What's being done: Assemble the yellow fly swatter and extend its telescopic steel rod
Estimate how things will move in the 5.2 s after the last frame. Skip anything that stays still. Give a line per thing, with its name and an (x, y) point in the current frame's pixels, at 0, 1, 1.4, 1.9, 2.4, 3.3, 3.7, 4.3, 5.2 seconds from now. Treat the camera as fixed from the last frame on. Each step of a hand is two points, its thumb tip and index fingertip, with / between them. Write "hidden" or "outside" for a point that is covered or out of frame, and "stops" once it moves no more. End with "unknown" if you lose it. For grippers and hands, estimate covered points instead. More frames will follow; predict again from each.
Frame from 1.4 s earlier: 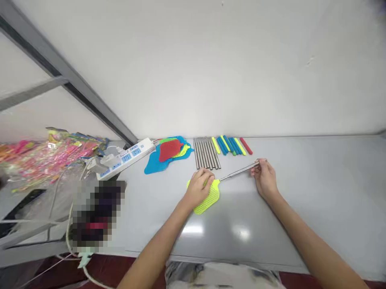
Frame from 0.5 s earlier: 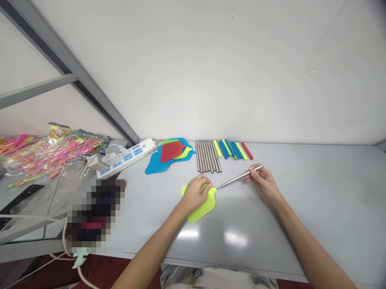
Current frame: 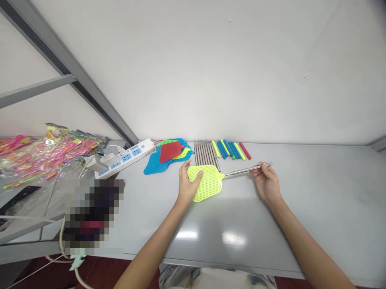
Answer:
yellow fly swatter head: (206, 182) (208, 187) (211, 192) (212, 191) (210, 189) (206, 175) (182, 177) (181, 174) (169, 186)
telescopic steel rod: (249, 169) (247, 159) (252, 164) (254, 169) (253, 170) (250, 165) (232, 172) (232, 176) (222, 182)
left hand: (201, 171)/(193, 161) (209, 178)/(210, 174) (213, 184)/(214, 180) (213, 183)/(215, 180) (212, 180)/(214, 176) (192, 176)/(206, 172) (203, 179)/(208, 171) (202, 175)/(206, 173) (205, 179)/(212, 179)
right hand: (264, 163)/(259, 165) (256, 143)/(258, 157) (258, 148)/(259, 165) (264, 154)/(264, 171) (263, 156)/(263, 171) (261, 154)/(250, 161) (240, 161)/(232, 167) (230, 167)/(227, 176) (221, 172)/(216, 182)

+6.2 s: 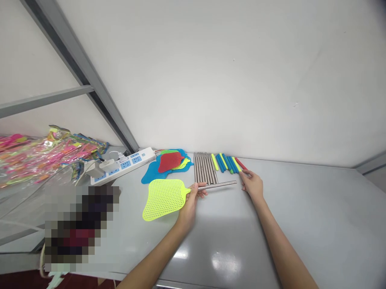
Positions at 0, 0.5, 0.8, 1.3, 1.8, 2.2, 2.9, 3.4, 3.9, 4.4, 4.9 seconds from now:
yellow fly swatter head: (165, 198) (165, 197) (162, 196) (157, 194) (159, 191) (164, 190) (175, 191) (172, 191) stops
telescopic steel rod: (214, 185) (215, 185) (210, 181) (203, 176) (207, 178) (213, 183) (217, 186) (212, 188) (211, 184) (213, 186) (213, 187)
yellow handle grip: (237, 165) (240, 165) (245, 161) (239, 173) (237, 173) (242, 177) (239, 180) (231, 179) (231, 180) (233, 184) (233, 185)
red handle grip: (242, 165) (242, 165) (246, 169) (247, 163) (271, 158) (271, 158) (271, 158) (271, 158) (271, 158) (270, 162) (237, 163)
left hand: (196, 184)/(206, 185) (196, 184)/(206, 184) (190, 181)/(200, 181) (183, 178)/(191, 178) (187, 178)/(195, 180) (193, 181)/(201, 181) (203, 184)/(209, 184) (201, 186)/(206, 187) (198, 182)/(206, 183) (200, 183)/(208, 185) (200, 182)/(209, 185)
right hand: (241, 173)/(241, 172) (243, 172)/(244, 175) (251, 171)/(251, 172) (250, 172)/(245, 172) (247, 172)/(242, 173) (252, 172)/(248, 174) (238, 177)/(239, 186) (230, 182)/(232, 189) (262, 164)/(264, 161) (268, 169)/(272, 171) (242, 163)/(239, 163)

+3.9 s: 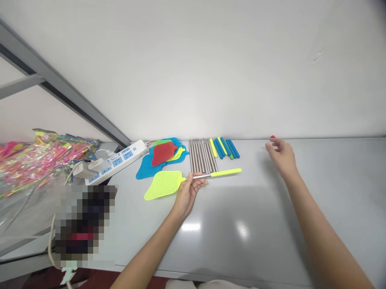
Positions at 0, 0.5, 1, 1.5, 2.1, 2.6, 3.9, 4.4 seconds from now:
yellow fly swatter head: (165, 184) (164, 185) (164, 185) (167, 185) (169, 88) (209, 106) (197, 147) (196, 199)
telescopic steel rod: (207, 175) (209, 177) (210, 178) (214, 181) (212, 159) (217, 175) hidden (232, 186)
yellow handle grip: (226, 172) (229, 176) (229, 176) (234, 180) (225, 186) (220, 205) hidden (305, 188)
red handle grip: (273, 138) (276, 143) (236, 147) stops
left hand: (192, 174)/(202, 174) (194, 175)/(204, 176) (194, 175)/(205, 176) (198, 178)/(209, 179) (205, 122)/(220, 119) (214, 128)/(227, 147) (233, 171)/(247, 153) (229, 189)/(226, 200)
right hand: (266, 145)/(268, 141) (274, 150)/(278, 151) (242, 147)/(240, 147) (246, 155)/(240, 156) (224, 183)/(211, 183) (212, 169)/(216, 185) (234, 162)/(238, 176) (237, 190)/(244, 201)

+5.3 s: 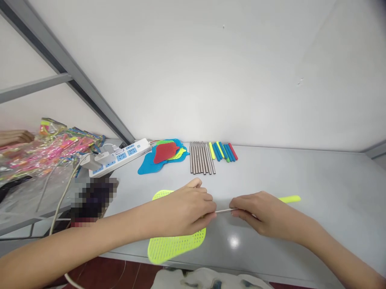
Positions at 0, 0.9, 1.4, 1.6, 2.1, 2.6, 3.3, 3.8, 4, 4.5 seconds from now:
yellow fly swatter head: (176, 234) (173, 194) (171, 181) (167, 184) (159, 197) (165, 188) (151, 192) (139, 186) (141, 180) (145, 189)
yellow handle grip: (289, 199) (275, 223) (282, 228) (284, 224) (295, 228) (298, 234) (299, 235) (320, 242) (312, 236) (301, 236)
left hand: (214, 215)/(202, 222) (204, 209)/(209, 214) (203, 200)/(207, 206) (200, 198)/(201, 205) (195, 209)/(196, 218) (203, 204)/(200, 210) (216, 214)/(218, 217) (203, 204)/(202, 207) (210, 207)/(205, 205) (222, 216)/(213, 215)
right hand: (237, 212)/(248, 220) (225, 211)/(234, 221) (227, 207)/(238, 219) (229, 207)/(238, 220) (238, 218)/(247, 232) (240, 216)/(246, 230) (233, 217)/(249, 231) (251, 224)/(267, 237) (247, 219)/(263, 231) (239, 218)/(254, 231)

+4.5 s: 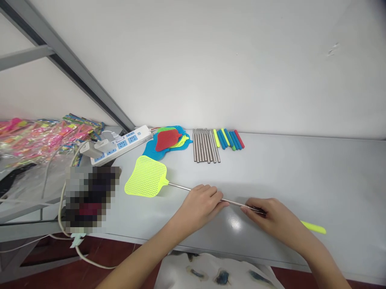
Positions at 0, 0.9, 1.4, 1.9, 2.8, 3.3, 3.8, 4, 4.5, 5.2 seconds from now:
yellow fly swatter head: (147, 177) (146, 160) (148, 157) (150, 154) (151, 152) (150, 151) (152, 148) (143, 149) (133, 146) (129, 144)
telescopic steel rod: (235, 204) (223, 182) (225, 182) (233, 186) (235, 188) (235, 188) (233, 187) (233, 191) stops
yellow handle grip: (314, 227) (273, 196) (276, 197) (295, 209) (300, 213) (302, 215) (297, 215) (287, 215) (285, 215) (290, 215)
left hand: (227, 205)/(217, 203) (221, 180)/(219, 181) (220, 180)/(223, 180) (225, 183)/(227, 183) (222, 183)/(226, 184) (221, 182)/(223, 183) (226, 185)/(225, 182) (232, 191)/(230, 189) (232, 190)/(225, 191) (227, 187)/(221, 188)
right hand: (245, 207)/(261, 219) (226, 182)/(230, 193) (230, 183)/(236, 194) (242, 189)/(241, 201) (247, 194)/(245, 203) (249, 195)/(245, 202) (245, 193)/(250, 204) (236, 193)/(249, 204) (235, 194)/(253, 204) (239, 195)/(252, 207)

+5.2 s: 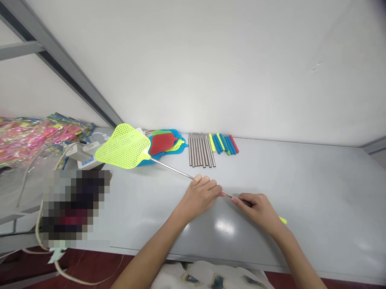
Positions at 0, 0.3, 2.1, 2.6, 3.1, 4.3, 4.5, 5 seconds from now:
yellow fly swatter head: (124, 148) (121, 147) (116, 162) (118, 163) (113, 157) (50, 115) (60, 118) (91, 106)
telescopic steel rod: (226, 194) (224, 193) (220, 186) (221, 187) (216, 184) (211, 154) (214, 155) (226, 151)
yellow handle grip: (283, 220) (284, 219) (276, 198) (277, 199) (264, 196) (294, 170) (298, 170) (303, 176)
left hand: (223, 192)/(216, 193) (219, 191)/(214, 192) (216, 187)/(211, 185) (214, 185)/(210, 186) (218, 186)/(212, 184) (211, 152)/(202, 163) (213, 153)/(204, 164) (231, 152)/(220, 158)

